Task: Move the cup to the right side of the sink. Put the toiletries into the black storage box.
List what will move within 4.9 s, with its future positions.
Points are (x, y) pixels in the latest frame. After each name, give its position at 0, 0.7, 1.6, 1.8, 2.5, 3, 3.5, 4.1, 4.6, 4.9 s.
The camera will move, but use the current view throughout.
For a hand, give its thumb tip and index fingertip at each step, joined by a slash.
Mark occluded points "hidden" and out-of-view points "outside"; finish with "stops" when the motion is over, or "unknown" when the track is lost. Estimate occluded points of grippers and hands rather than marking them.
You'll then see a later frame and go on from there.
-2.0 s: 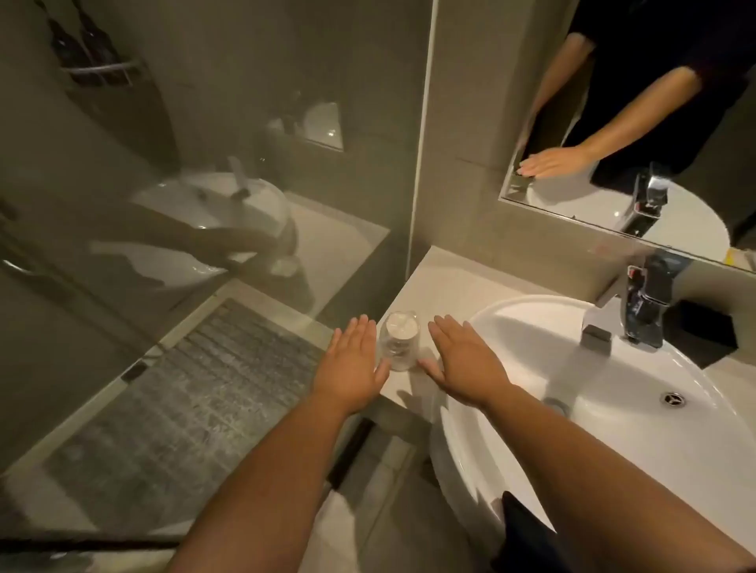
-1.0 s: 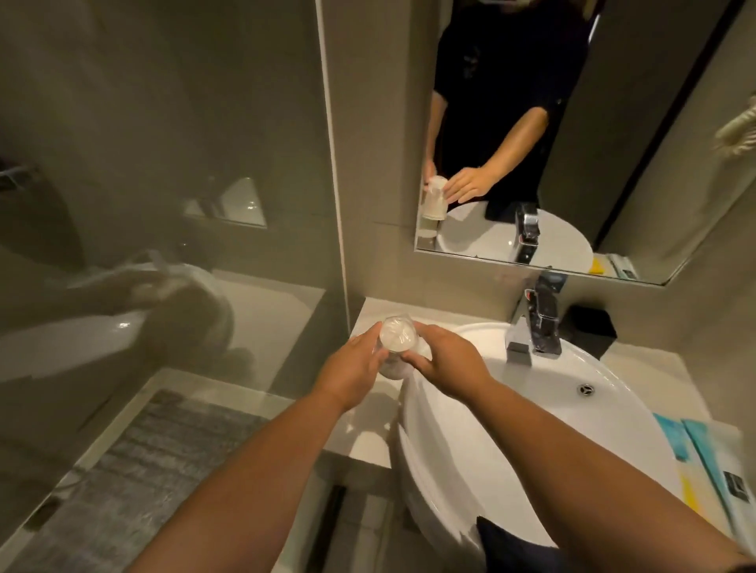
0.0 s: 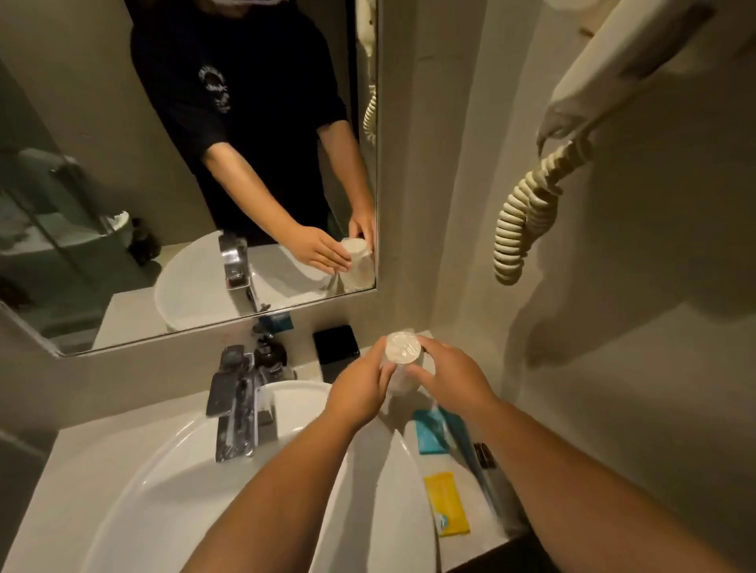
plastic-wrapped white cup: (403, 360) (409, 343) stops
small blue sachet: (430, 432) (430, 432) (421, 426) (426, 421) (443, 477) (379, 348) (335, 331) (336, 346) (334, 348) (329, 348)
small yellow sachet: (446, 503) (446, 503) (446, 503) (446, 503) (443, 448) (376, 321) (328, 313) (331, 337) (332, 338) (324, 342)
left hand: (398, 358)/(401, 336) (403, 346)/(404, 329) (379, 412)/(370, 412) (378, 412)/(370, 410) (381, 410)/(374, 407) (362, 328)/(367, 322) (318, 317)/(321, 318) (320, 340)/(316, 341) (321, 346)/(314, 337) (315, 352)/(303, 349)
right hand: (404, 364)/(410, 338) (413, 349)/(418, 329) (429, 428)/(437, 415) (431, 421)/(436, 425) (445, 469)/(455, 460) (382, 338)/(379, 332) (341, 313)/(338, 315) (343, 330)/(344, 330) (342, 335)/(344, 329) (364, 325)/(361, 325)

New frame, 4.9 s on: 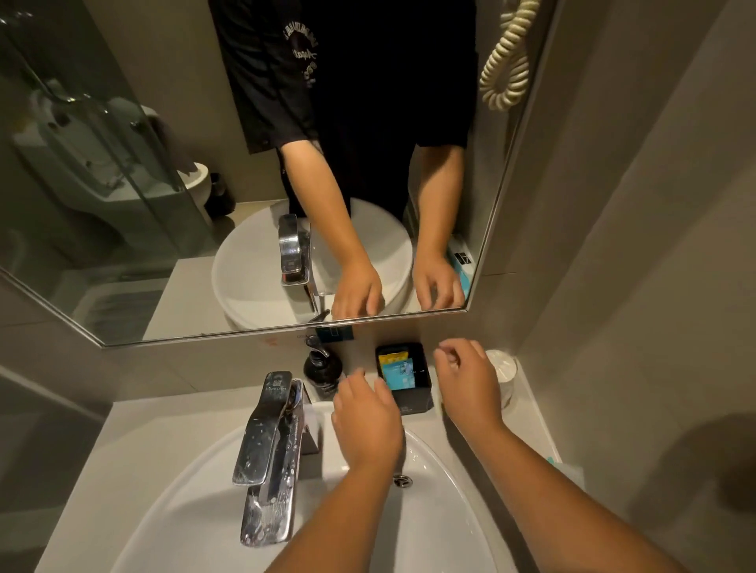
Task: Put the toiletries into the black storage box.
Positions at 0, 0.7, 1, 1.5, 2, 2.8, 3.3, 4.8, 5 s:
long white toiletry packet: hidden (562, 529) (564, 544) (429, 334) (398, 353) (404, 361) (404, 361) hidden hidden
long teal toiletry packet: outside outside outside outside (551, 552) (541, 510) (559, 559) (403, 347) (391, 348)
left hand: (377, 377)/(362, 367) (411, 439)/(383, 394) (408, 438)/(382, 394) (386, 345)/(391, 338) (386, 359)/(392, 363) (395, 437)/(371, 397) (393, 436)/(371, 396) (383, 360)/(373, 351) (397, 398)/(375, 374)
right hand: (442, 352)/(438, 351) (552, 570)/(555, 540) (550, 557)/(564, 516) (430, 328)/(432, 335) (400, 353)/(398, 358) (549, 527)/(553, 517) (536, 515)/(555, 531) (417, 354)/(418, 349) (444, 384)/(447, 375)

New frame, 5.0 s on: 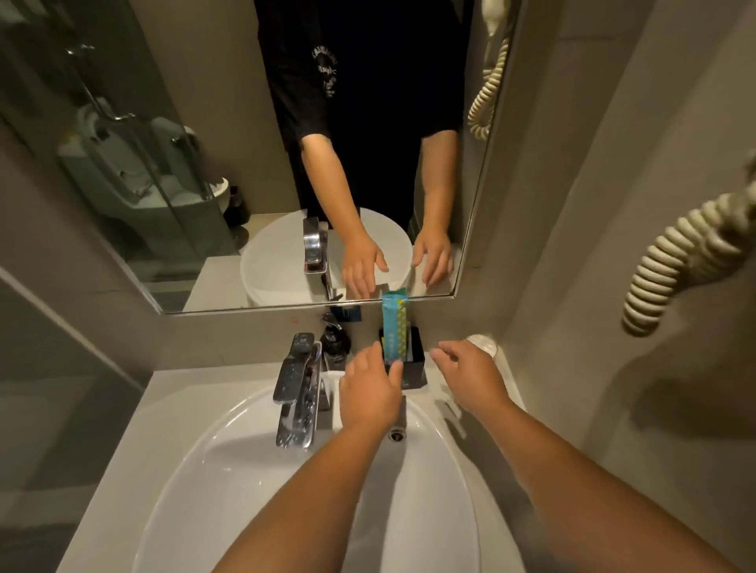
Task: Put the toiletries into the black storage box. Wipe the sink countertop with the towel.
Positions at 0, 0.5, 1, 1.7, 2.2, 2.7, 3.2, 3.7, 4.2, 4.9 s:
dark navy towel: hidden outside outside outside outside (164, 571) (120, 454) (187, 366) (180, 424) outside
left hand: (396, 359)/(379, 343) (355, 521)/(333, 472) outside outside outside outside (67, 466)/(67, 462) (152, 385)/(158, 362) (141, 451)/(151, 419) outside
right hand: (434, 351)/(437, 347) (387, 515)/(397, 458) outside outside outside outside (245, 438)/(252, 421) (251, 444)/(270, 413) (261, 445)/(268, 409) (263, 454)/(267, 421)

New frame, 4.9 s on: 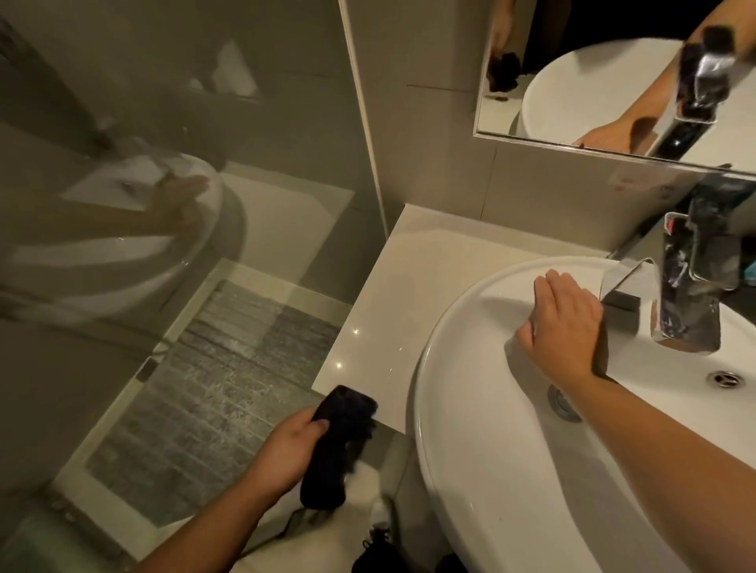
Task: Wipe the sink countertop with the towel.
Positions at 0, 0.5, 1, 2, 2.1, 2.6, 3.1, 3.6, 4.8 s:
dark navy towel: (338, 444) (405, 189) (450, 246) (362, 444) (353, 438) (438, 194) (460, 263) (373, 384) (497, 421)
left hand: (323, 421)/(342, 417) (397, 201)/(404, 200) (450, 264)/(466, 242) (350, 423)/(368, 414) (343, 407)/(362, 402) (427, 204)/(432, 203) (465, 286)/(488, 267) (385, 415)/(404, 385) (472, 441)/(506, 384)
right hand: (536, 328)/(542, 296) (530, 325)/(539, 293) (531, 317)/(544, 286) (536, 343)/(540, 297) (534, 340)/(539, 295) (531, 321)/(541, 293) (530, 324)/(543, 290) (530, 341)/(541, 292) (485, 372)/(474, 373)

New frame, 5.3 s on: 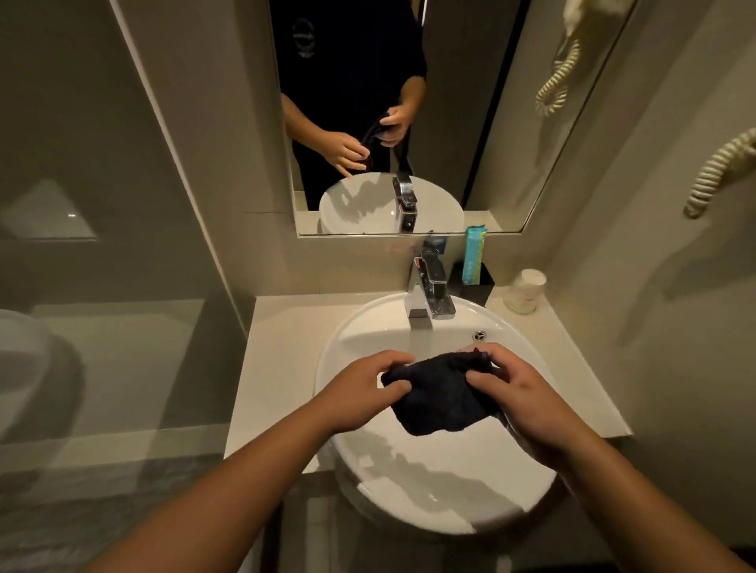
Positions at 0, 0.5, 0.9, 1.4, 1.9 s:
dark navy towel: (442, 391) (564, 488) outside (467, 516) (465, 521)
left hand: (408, 381)/(419, 360) (510, 470)/(516, 463) outside (429, 472)/(421, 469) (428, 474)/(419, 477)
right hand: (465, 372)/(451, 355) (601, 477)/(591, 477) outside (500, 470)/(508, 477) (507, 473)/(524, 478)

